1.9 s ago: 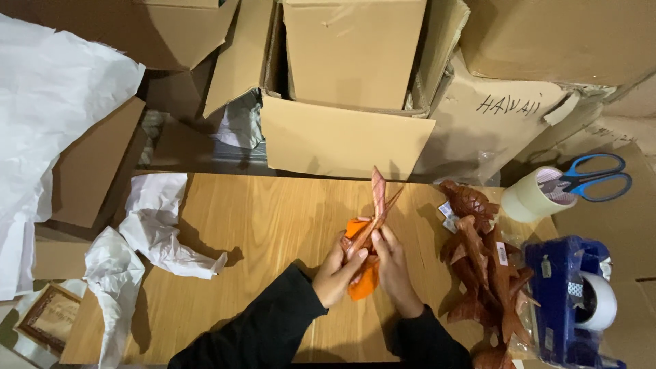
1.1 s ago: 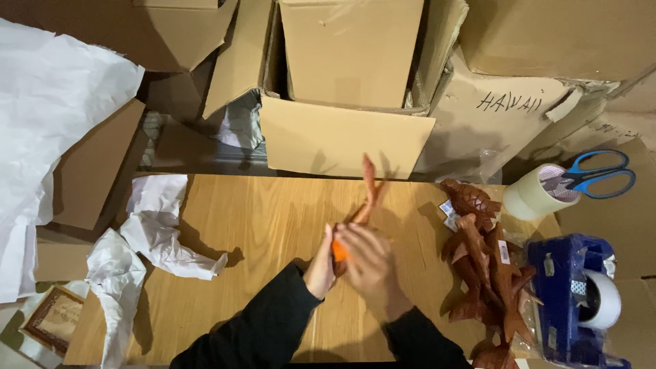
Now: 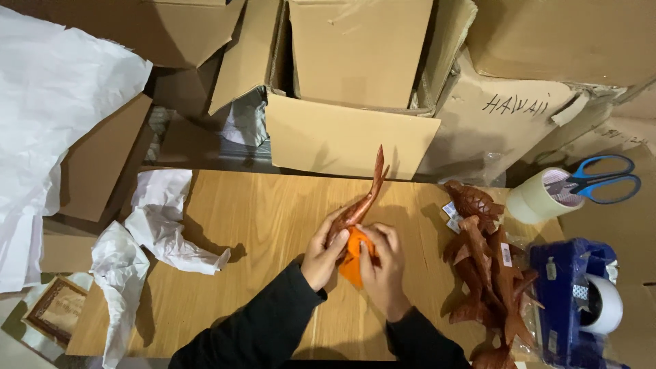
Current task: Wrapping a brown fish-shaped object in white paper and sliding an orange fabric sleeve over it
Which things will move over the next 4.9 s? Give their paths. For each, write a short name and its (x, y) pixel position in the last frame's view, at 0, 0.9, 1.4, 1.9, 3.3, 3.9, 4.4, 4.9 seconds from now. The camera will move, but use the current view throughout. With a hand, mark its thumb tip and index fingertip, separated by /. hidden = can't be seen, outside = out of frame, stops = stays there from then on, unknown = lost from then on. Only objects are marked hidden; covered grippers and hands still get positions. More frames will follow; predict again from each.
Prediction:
carved wooden fish: (356, 215) (379, 247) (368, 229) (376, 227) (355, 209) (359, 212) (361, 216) (370, 226)
orange cloth: (355, 256) (376, 276) (362, 263) (350, 262) (348, 260) (359, 271) (358, 271) (390, 260)
left hand: (347, 232)/(350, 208) (372, 283)/(363, 224) (344, 243)/(361, 222) (343, 244)/(357, 218) (335, 227)/(349, 213) (352, 243)/(348, 209) (351, 244)/(349, 215) (354, 246)/(358, 216)
right hand: (365, 243)/(361, 228) (407, 263)/(391, 250) (372, 251)/(363, 238) (354, 243)/(348, 223) (332, 267)/(318, 255) (374, 247)/(371, 237) (372, 241)/(372, 233) (423, 231)/(416, 220)

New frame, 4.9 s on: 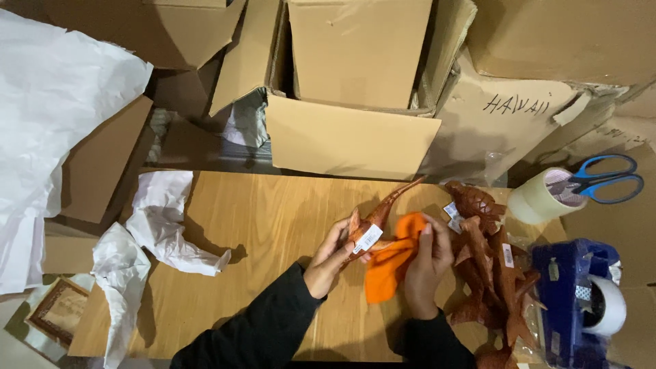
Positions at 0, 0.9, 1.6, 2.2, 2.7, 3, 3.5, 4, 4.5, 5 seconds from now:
carved wooden fish: (371, 227) (383, 251) (371, 246) (327, 220) (331, 231) (343, 258) (347, 257) (337, 230) (347, 253) (346, 254)
orange cloth: (392, 261) (390, 271) (396, 273) (359, 281) (386, 246) (359, 236) (369, 229) (370, 255) (358, 228) (362, 234)
left hand: (355, 247)/(359, 217) (373, 267)/(386, 249) (359, 254)/(356, 227) (334, 226)/(292, 183) (337, 223)/(336, 227) (356, 252)/(359, 218) (357, 251)/(360, 219) (346, 234)/(337, 197) (361, 252)/(359, 217) (362, 258)/(347, 211)
right hand: (425, 232)/(417, 221) (443, 226)/(408, 214) (439, 227)/(414, 228) (350, 254)/(367, 247) (402, 237)/(406, 222) (353, 251)/(352, 228) (355, 257)/(368, 218) (370, 254)/(378, 239) (353, 250)/(352, 222) (350, 247)/(354, 221)

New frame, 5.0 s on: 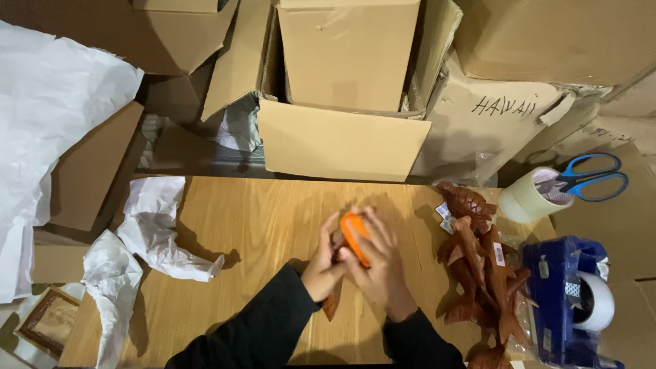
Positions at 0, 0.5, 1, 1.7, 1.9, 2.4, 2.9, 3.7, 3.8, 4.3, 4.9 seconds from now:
carved wooden fish: (340, 256) (344, 257) (335, 231) (365, 274) (370, 271) (367, 273) (372, 259) (371, 260) (369, 256) (344, 237) (340, 241)
orange cloth: (356, 236) (353, 243) (355, 250) (390, 254) (391, 261) (385, 271) (387, 271) (379, 298) (378, 296) (368, 257) (355, 276)
left hand: (356, 259)/(341, 214) (357, 260)/(341, 217) (340, 238)/(325, 207) (376, 289)/(379, 256) (374, 287)/(379, 258) (375, 289)/(377, 257) (366, 279)/(363, 235) (373, 283)/(370, 252) (368, 273)/(367, 244) (343, 257)/(345, 223) (343, 270)/(350, 227)
right hand: (344, 249)/(348, 223) (346, 253)/(347, 233) (357, 245)/(354, 226) (411, 237)/(400, 258) (424, 231)/(402, 242) (416, 231)/(392, 247) (423, 234)/(397, 233) (400, 234)/(389, 263) (391, 231)/(387, 260) (377, 246)/(375, 220) (358, 246)/(355, 239)

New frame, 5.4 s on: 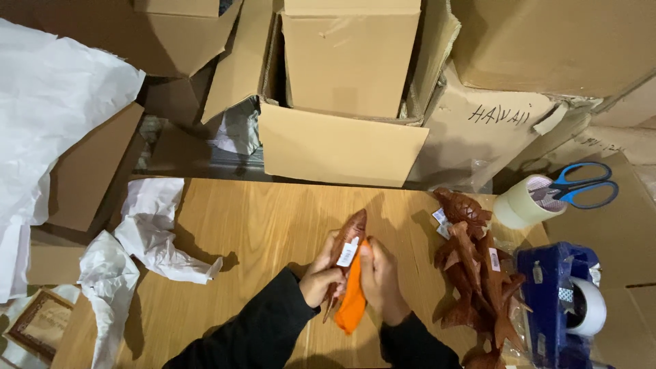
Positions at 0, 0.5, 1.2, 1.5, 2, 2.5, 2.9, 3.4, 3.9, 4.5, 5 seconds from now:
carved wooden fish: (345, 253) (336, 246) (347, 247) (347, 240) (344, 240) (319, 231) (304, 227) (288, 223) (300, 225) (306, 211) (293, 217)
orange cloth: (354, 289) (345, 291) (379, 265) (362, 266) (359, 266) (343, 268) (335, 284) (332, 282) (333, 279) (341, 284) (329, 269)
left hand: (343, 279)/(353, 239) (336, 274)/(348, 236) (348, 264)/(343, 229) (349, 257)/(339, 225) (352, 281)/(334, 235) (337, 257)/(299, 214) (319, 244)/(284, 212) (305, 236)/(263, 211) (313, 243)/(289, 218) (322, 232)/(309, 202) (316, 226)/(305, 208)
right hand: (364, 248)/(362, 258) (358, 253)/(354, 261) (412, 249)/(395, 244) (369, 252)/(369, 250) (358, 250)/(362, 249) (344, 252)/(341, 242) (327, 262)/(332, 270) (338, 256)/(338, 270) (333, 256)/(334, 267) (350, 245)/(340, 253) (341, 256)/(329, 253)

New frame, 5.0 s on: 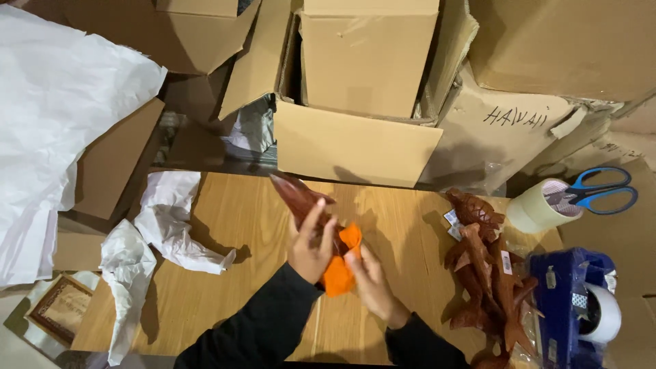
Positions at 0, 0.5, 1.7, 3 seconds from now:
carved wooden fish: (310, 212) (312, 217) (334, 217) (338, 222)
orange cloth: (342, 264) (347, 277) (357, 241) (334, 293)
left hand: (332, 222)/(322, 203) (335, 226)/(324, 211) (355, 247)/(343, 207) (340, 221)/(349, 209)
right hand: (354, 252)/(342, 249) (354, 249)/(354, 265) (342, 261)/(343, 233) (342, 264)/(331, 263)

